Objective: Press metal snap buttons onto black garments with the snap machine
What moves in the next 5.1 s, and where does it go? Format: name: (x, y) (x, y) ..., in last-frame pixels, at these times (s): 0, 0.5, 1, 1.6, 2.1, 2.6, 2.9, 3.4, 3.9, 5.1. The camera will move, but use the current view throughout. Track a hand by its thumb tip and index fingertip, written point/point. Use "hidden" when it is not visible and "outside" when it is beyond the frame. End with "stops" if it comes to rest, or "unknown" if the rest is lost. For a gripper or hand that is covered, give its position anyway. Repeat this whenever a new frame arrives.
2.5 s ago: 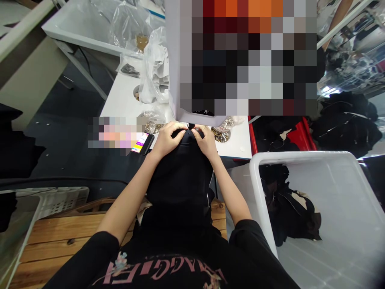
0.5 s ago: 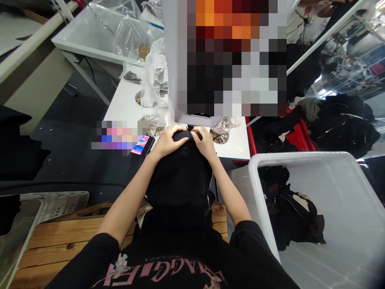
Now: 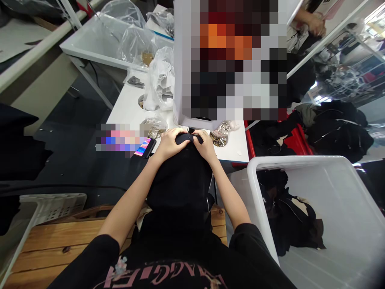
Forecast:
black zippered garment with beige lining: (180, 174) (180, 174) (180, 174) (181, 174) (181, 181) (183, 182) (182, 176) (181, 171) stops
left hand: (188, 140)/(187, 134) (180, 133)/(182, 134) (181, 134)/(181, 136) (181, 134)/(181, 136) (178, 149)/(178, 148) (179, 164)/(180, 166) (179, 149)/(179, 152) (179, 135)/(178, 139) (180, 134)/(179, 138) (182, 134)/(181, 137)
right hand: (195, 138)/(191, 134) (195, 138)/(193, 135) (195, 137)/(193, 135) (196, 137)/(193, 135) (197, 152)/(196, 148) (198, 162)/(194, 159) (195, 148)/(194, 147) (196, 135)/(195, 135) (196, 134)/(195, 134) (197, 141)/(188, 138)

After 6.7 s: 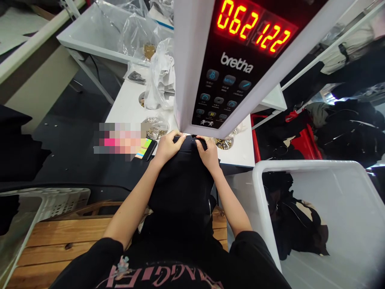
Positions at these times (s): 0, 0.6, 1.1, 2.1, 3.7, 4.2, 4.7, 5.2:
black zippered garment with beige lining: (183, 177) (183, 179) (183, 180) (187, 209) (186, 214) (186, 205) (187, 196) (188, 195)
left hand: (185, 136)/(184, 138) (185, 137)/(184, 137) (186, 137)/(185, 138) (167, 221)/(167, 227) (184, 246)/(185, 240) (180, 238)/(186, 240) (179, 213)/(187, 215) (176, 210)/(187, 211)
right hand: (198, 140)/(197, 138) (200, 141)/(196, 137) (200, 142)/(198, 138) (218, 217)/(212, 225) (209, 245)/(202, 255) (202, 232)/(194, 232) (208, 217)/(203, 215) (206, 215)/(202, 214)

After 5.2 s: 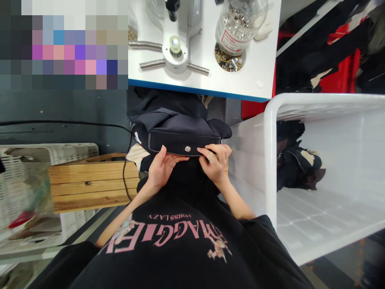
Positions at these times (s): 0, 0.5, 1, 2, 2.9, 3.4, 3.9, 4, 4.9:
black zippered garment with beige lining: (179, 128) (179, 128) (179, 128) (182, 132) (183, 133) (183, 132) (183, 139) (183, 137) (182, 136)
left hand: (165, 144)/(180, 147) (162, 145)/(178, 144) (162, 143)/(178, 144) (156, 129)/(154, 130) (155, 128)/(153, 128) (153, 127)/(152, 127) (156, 157)/(162, 162) (156, 156)/(161, 160) (157, 151)/(162, 156)
right hand: (204, 152)/(199, 150) (204, 152)/(199, 151) (203, 153)/(199, 151) (223, 136)/(223, 132) (220, 134)/(221, 129) (219, 135)/(221, 129) (226, 154)/(221, 161) (226, 152)/(221, 159) (225, 150)/(221, 157)

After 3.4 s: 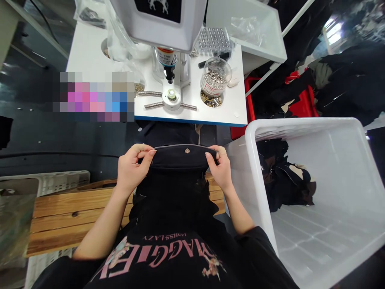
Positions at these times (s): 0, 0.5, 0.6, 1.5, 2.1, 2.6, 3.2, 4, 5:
black zippered garment with beige lining: (177, 154) (177, 160) (176, 158) (176, 157) (169, 160) (161, 209) (169, 174) (148, 187) (171, 176)
left hand: (152, 151)/(151, 151) (154, 176)/(158, 181) (154, 175)/(157, 179) (154, 171)/(158, 175) (130, 179)/(130, 175) unknown
right hand: (207, 155)/(208, 149) (214, 170)/(210, 177) (213, 168)/(209, 175) (213, 167)/(210, 173) (198, 173)/(205, 153) (204, 195)/(193, 175) (191, 180)/(194, 166) (128, 134)/(106, 123) (223, 152)/(216, 150)

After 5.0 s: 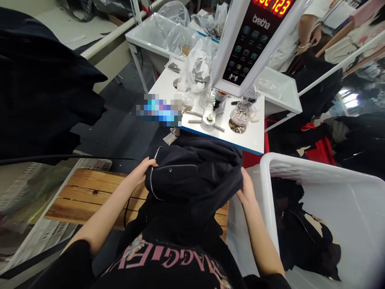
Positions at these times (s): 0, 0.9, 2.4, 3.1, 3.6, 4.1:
black zippered garment with beige lining: (194, 177) (184, 168) (187, 165) (218, 182) (253, 179) (205, 173)
left hand: (156, 164)/(157, 160) (152, 180)/(157, 178) (205, 210)/(208, 206) (197, 176)/(203, 158) (184, 160)/(184, 165) (178, 180)/(180, 165)
right hand: (241, 167)/(234, 166) (195, 174)/(202, 163) (183, 158)/(190, 151) (242, 204)/(228, 200) unknown

